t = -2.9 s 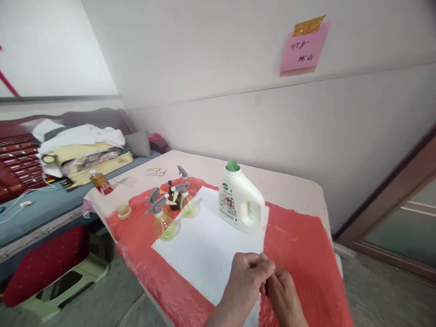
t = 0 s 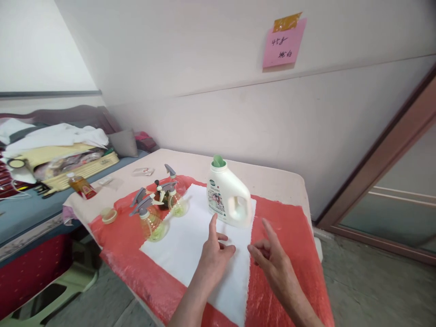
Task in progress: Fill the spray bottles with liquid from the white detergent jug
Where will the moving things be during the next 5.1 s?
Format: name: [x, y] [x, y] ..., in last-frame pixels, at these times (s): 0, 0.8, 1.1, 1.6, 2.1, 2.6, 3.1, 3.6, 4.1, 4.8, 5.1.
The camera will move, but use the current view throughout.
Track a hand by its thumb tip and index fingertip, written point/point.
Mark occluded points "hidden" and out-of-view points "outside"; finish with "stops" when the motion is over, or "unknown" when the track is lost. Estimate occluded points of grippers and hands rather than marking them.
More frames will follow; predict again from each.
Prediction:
clear yellow spray bottle: [154, 227] [154, 227] [154, 227] [154, 227] [154, 227] [154, 227] [153, 227] [218, 236] [228, 250] [222, 257] [217, 263]
gray trigger spray head with tube: [144, 207] [144, 207] [144, 207] [144, 207] [144, 207] [144, 207] [144, 210] [185, 210] [197, 214] [197, 213] [184, 213]
left hand: [232, 245]/[215, 216] [240, 239]/[240, 241] [223, 229]/[230, 263] [198, 221]/[210, 249] [198, 221]/[209, 249] [142, 219]/[148, 226] [157, 217]/[146, 218] [205, 222]/[200, 212] [203, 217]/[211, 220] [201, 216]/[208, 223] [189, 213]/[195, 219]
right hand: [252, 243]/[263, 221] [251, 245]/[248, 247] [268, 239]/[269, 269] [277, 233]/[278, 266] [276, 233]/[278, 267] [271, 235]/[272, 263] [267, 237]/[265, 262] [256, 237]/[241, 242] [242, 244]/[230, 251] [227, 280]/[230, 240] [233, 292]/[223, 248]

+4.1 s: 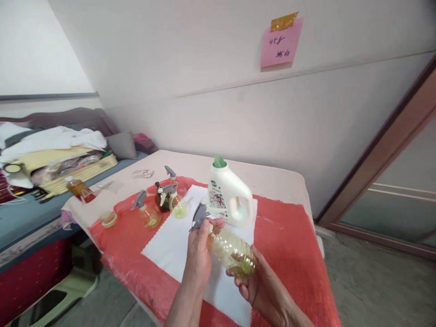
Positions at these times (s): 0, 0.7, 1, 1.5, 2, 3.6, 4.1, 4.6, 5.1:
white detergent jug: [228, 194] [228, 194] [228, 194] [228, 194] [228, 194] [290, 225] [287, 231] [284, 231] [280, 231]
clear yellow spray bottle: [232, 252] [226, 259] [221, 265] [208, 237] [218, 241] [212, 249] stops
gray trigger spray head with tube: [200, 216] [200, 214] [187, 215] [142, 224] [199, 225] [161, 214] [170, 213] stops
left hand: [206, 219]/[214, 222] [204, 218]/[211, 225] [192, 215]/[197, 221] [148, 222]/[157, 223] [204, 223]/[207, 228] [166, 214]/[171, 216] [175, 212]/[178, 217] stops
right hand: [246, 245]/[234, 252] [232, 283]/[234, 241] [238, 295]/[227, 249] [234, 259]/[234, 238] [221, 258]/[226, 228] [268, 232]/[282, 191] [279, 236]/[267, 231] unknown

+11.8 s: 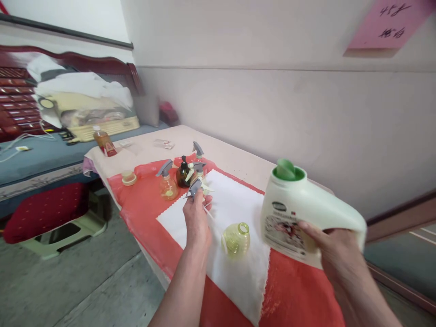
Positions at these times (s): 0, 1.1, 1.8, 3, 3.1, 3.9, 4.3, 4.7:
clear yellow spray bottle: [236, 240] [238, 239] [247, 240] [271, 241] [271, 241] [258, 235] [253, 234] [252, 234]
gray trigger spray head with tube: [195, 188] [193, 182] [190, 182] [240, 193] [240, 193] [217, 192] [217, 191] [221, 190]
left hand: [200, 189]/[203, 194] [191, 188]/[204, 189] [189, 187]/[201, 188] [240, 199]/[245, 204] [241, 199]/[245, 205] [222, 194]/[223, 202] [223, 195]/[223, 202] [227, 196]/[227, 202]

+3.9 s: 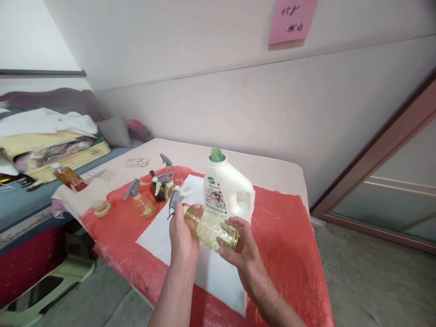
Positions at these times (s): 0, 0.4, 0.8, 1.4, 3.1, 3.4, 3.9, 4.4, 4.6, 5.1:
clear yellow spray bottle: [215, 230] [213, 230] [215, 230] [213, 234] [272, 195] [266, 194] stops
gray trigger spray head with tube: [176, 200] [174, 200] [178, 198] [178, 198] [282, 172] [275, 173] stops
clear yellow spray bottle: [171, 193] [171, 193] [171, 193] [171, 193] [171, 193] [171, 193] [171, 193] [166, 199] [186, 243] [219, 253]
gray trigger spray head with tube: [166, 178] [166, 178] [166, 178] [166, 178] [166, 178] [166, 178] [166, 178] [166, 174] [190, 196] [192, 207]
left hand: [181, 201]/[187, 207] [181, 202]/[187, 208] [185, 201]/[190, 207] [184, 201]/[189, 207] [213, 209]/[211, 208] [214, 209]/[216, 212] [176, 205]/[180, 207] [143, 211]/[142, 212] [153, 208]/[153, 209] [202, 206]/[209, 214]
right hand: [225, 240]/[228, 223] [227, 237]/[226, 220] [232, 230]/[222, 229] [236, 229]/[219, 231] [265, 196]/[277, 188] [262, 192]/[275, 185] [195, 234]/[198, 220] [163, 204]/[174, 188] [184, 239]/[197, 213] [223, 245]/[224, 226]

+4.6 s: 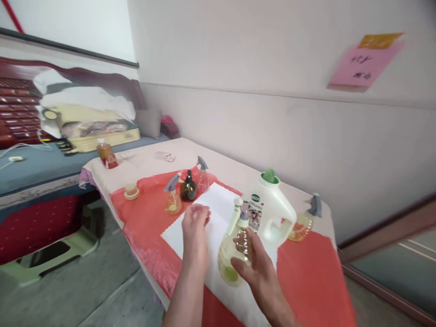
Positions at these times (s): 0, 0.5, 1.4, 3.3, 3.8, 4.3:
white detergent jug: [266, 209] [266, 209] [266, 209] [310, 251] hidden hidden
clear yellow spray bottle: [234, 256] [269, 277] [269, 280] [240, 265] stops
gray trigger spray head with tube: [243, 209] [249, 221] [245, 224] [171, 217] [182, 211] [191, 210]
left hand: [207, 210]/[204, 211] [256, 223]/[257, 232] [255, 225]/[255, 236] [182, 206]/[189, 211] [193, 204]/[197, 211] [202, 204]/[203, 212]
right hand: [233, 251]/[240, 226] [274, 271]/[265, 249] unknown

